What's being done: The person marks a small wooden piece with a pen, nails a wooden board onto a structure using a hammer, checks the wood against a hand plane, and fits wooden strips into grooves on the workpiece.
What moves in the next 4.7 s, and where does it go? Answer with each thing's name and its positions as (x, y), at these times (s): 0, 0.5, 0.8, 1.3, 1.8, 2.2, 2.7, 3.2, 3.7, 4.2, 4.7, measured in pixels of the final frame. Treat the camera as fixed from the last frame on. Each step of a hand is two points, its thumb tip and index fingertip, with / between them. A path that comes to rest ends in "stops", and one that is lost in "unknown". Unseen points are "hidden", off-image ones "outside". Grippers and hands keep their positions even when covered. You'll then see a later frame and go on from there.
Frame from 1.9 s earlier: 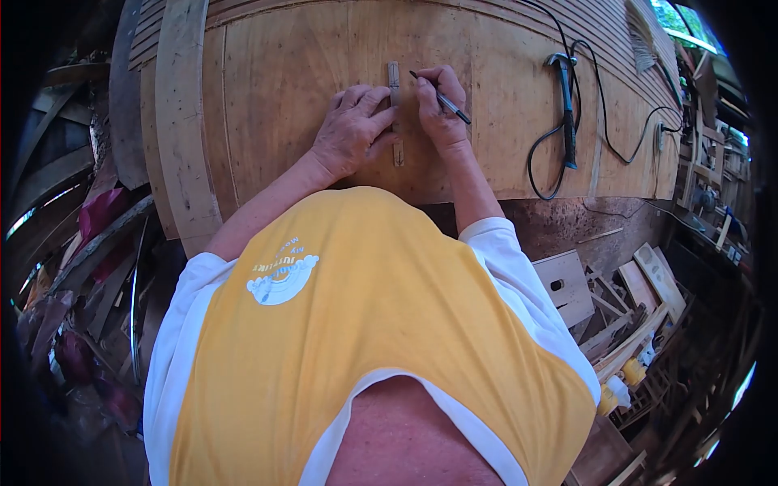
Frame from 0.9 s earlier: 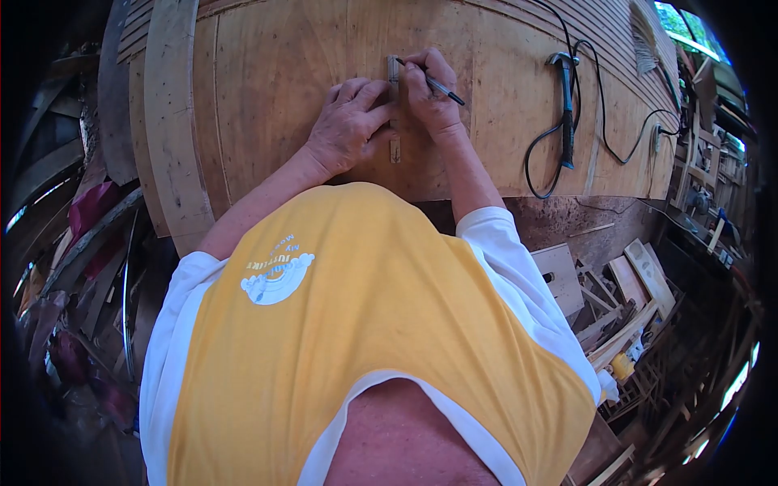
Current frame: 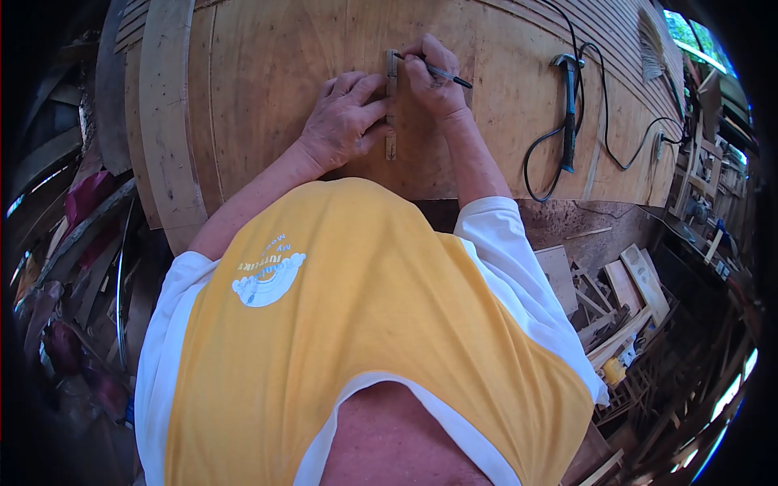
black and clear pen: (435, 70) (437, 70) (446, 58) (449, 61) (444, 62) (445, 62) (445, 61) (445, 72) (433, 79) stops

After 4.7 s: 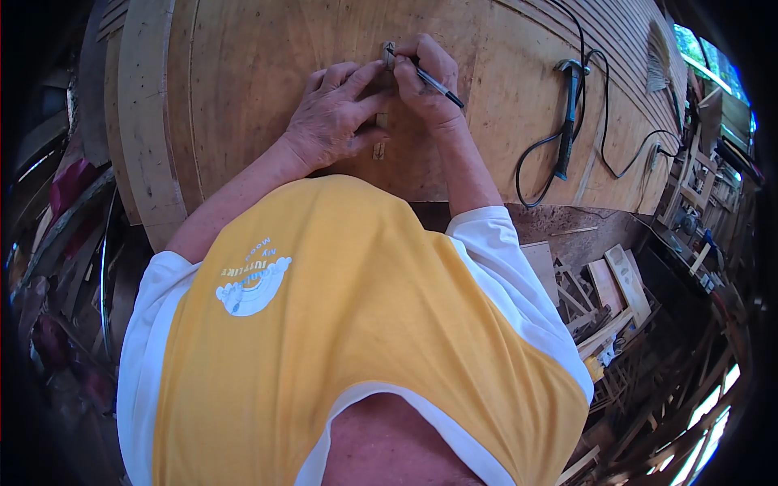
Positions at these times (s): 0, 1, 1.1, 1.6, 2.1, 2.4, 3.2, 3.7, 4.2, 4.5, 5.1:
black and clear pen: (427, 78) (427, 75) (431, 75) (433, 75) (444, 68) (444, 62) (412, 64) (317, 52) stops
small metal ruler: (383, 101) (384, 102) (384, 102) (382, 101) (383, 104) (383, 104) (307, 105) (227, 71) (214, 49) (212, 53) (390, 22)
long plywood strip: (143, 58) (143, 58) (143, 58) (143, 58) (143, 58) (143, 58) (143, 58) (143, 58) (145, 68) (138, 31) outside
left hand: (373, 133)/(393, 96) (373, 131)/(393, 96) (373, 131)/(393, 95) (372, 132)/(393, 94) (372, 122)/(385, 81) (369, 106)/(372, 77) (306, 106)/(297, 102) (204, 97)/(202, 92) (159, 120)/(134, 108) (156, 119)/(129, 108) (159, 108)/(134, 90)
right hand: (401, 58)/(402, 54) (401, 53)/(404, 50) (401, 54)/(404, 51) (406, 53)/(408, 50) (423, 45)/(422, 41) (431, 40)/(433, 31) (403, 49)/(393, 26) (249, 73)/(254, 66) (231, 49)/(232, 40) (224, 50)/(226, 39) (499, 55)/(517, 52)

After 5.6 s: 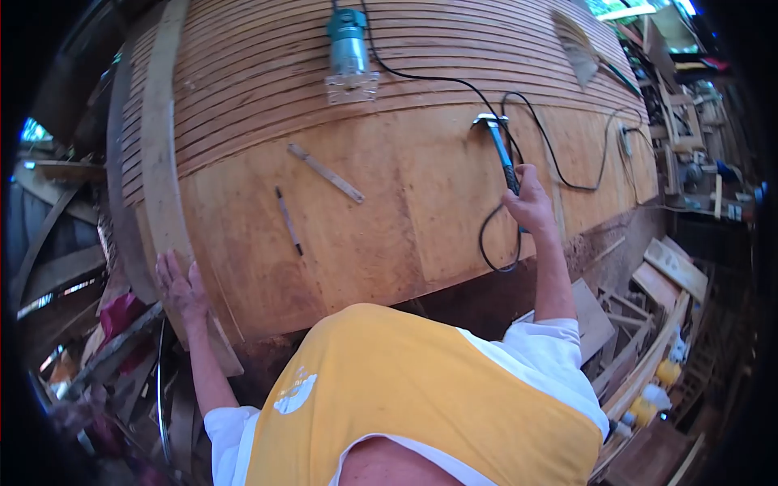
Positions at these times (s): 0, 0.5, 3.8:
blue-handled claw hammer: (504, 158) (423, 210) (156, 200)
long plywood strip: (159, 164) (161, 203) (172, 223)
left hand: (192, 266)/(168, 251) (193, 267)/(167, 253) (168, 264)/(160, 248)
right hand: (508, 190)/(519, 171) (457, 235)/(432, 202) (100, 158)/(103, 164)

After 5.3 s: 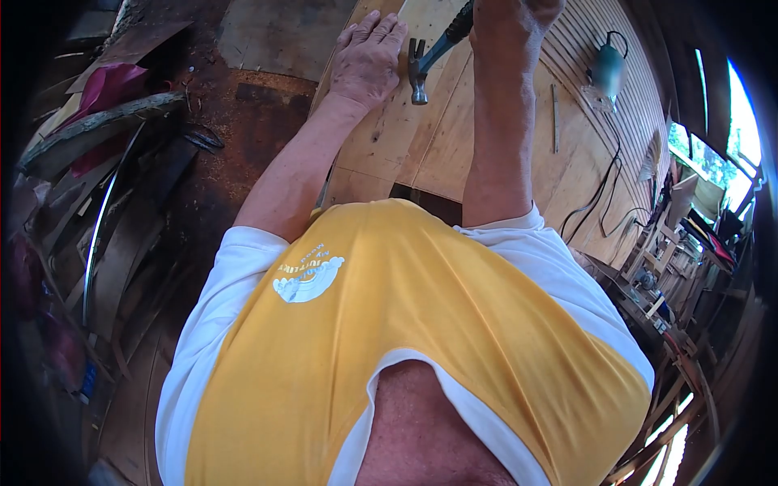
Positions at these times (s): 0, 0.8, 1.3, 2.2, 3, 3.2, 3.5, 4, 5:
blue-handled claw hammer: (450, 38) (458, 45) (442, 67) (419, 196) (351, 181) (372, 155) (568, 147) (573, 164) (573, 164)
long plywood strip: (413, 49) (408, 53) (400, 78) (356, 149) (433, 25) (442, 10) (441, 9) (459, 13) (539, 70)
left hand: (386, 53)/(402, 25) (393, 52)/(398, 24) (391, 52)/(395, 22) (396, 53)/(401, 26) (394, 44)/(398, 21) (390, 42)/(396, 19) (391, 44)/(393, 18) (425, 95)/(408, 40) (513, 128)/(518, 83)
right hand: outside outside/(524, 3) outside (355, 156)/(379, 169) (300, 193)/(335, 180) (334, 155)/(365, 153) (553, 129)/(561, 146) (559, 159)/(576, 151) (571, 140)/(580, 138)

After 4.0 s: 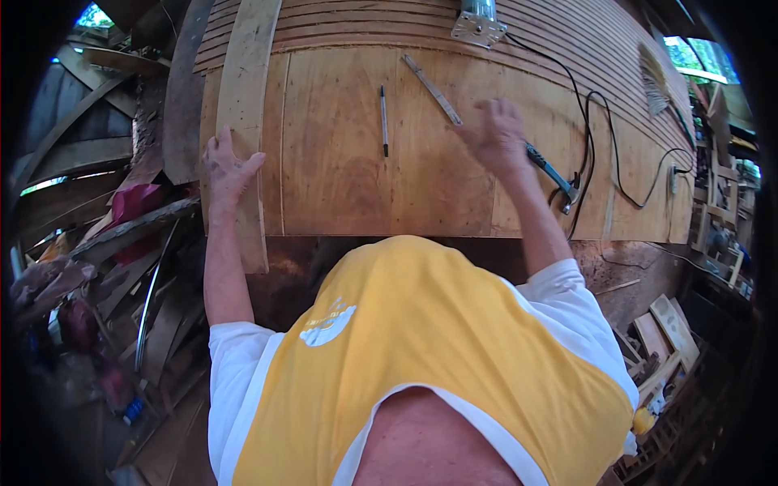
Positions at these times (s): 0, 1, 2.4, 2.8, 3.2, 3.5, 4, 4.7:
small metal ruler: (432, 89) (432, 89) (410, 55) (409, 56) (409, 56) (409, 56) (411, 75) (404, 196)
long plywood strip: (243, 79) (328, 63) (345, 67) (345, 68) (344, 69) (345, 70) (345, 115) (339, 163)
left hand: (258, 156)/(223, 127) (350, 134)/(308, 94) (365, 136)/(338, 95) (366, 136)/(340, 95) (365, 136)/(339, 96) (367, 136)/(338, 96) (352, 138)/(312, 112) (319, 223)/(298, 208)
right hand: (451, 132)/(476, 109) (475, 101)/(489, 91) (438, 62)/(440, 57) (439, 63)/(440, 57) (439, 63)/(440, 57) (439, 63)/(440, 58) (445, 84)/(448, 80) (437, 202)/(438, 198)

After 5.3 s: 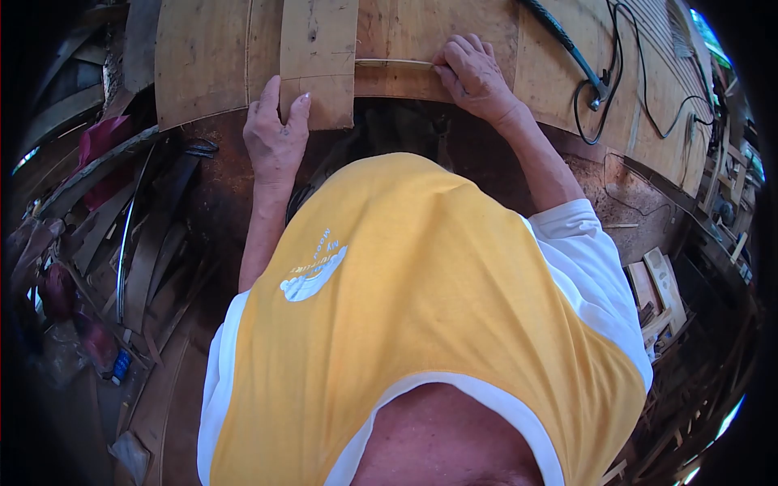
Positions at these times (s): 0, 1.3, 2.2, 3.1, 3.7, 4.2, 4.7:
small metal ruler: (404, 62) (402, 61) (402, 62) (403, 61) (404, 61) outside outside
long plywood strip: (320, 30) (319, 42) (319, 44) (319, 43) outside outside outside
left hand: (305, 98)/(275, 78) (311, 99)/(276, 82) (312, 99)/(276, 81) (312, 100)/(276, 81) (308, 99)/(273, 81) outside outside

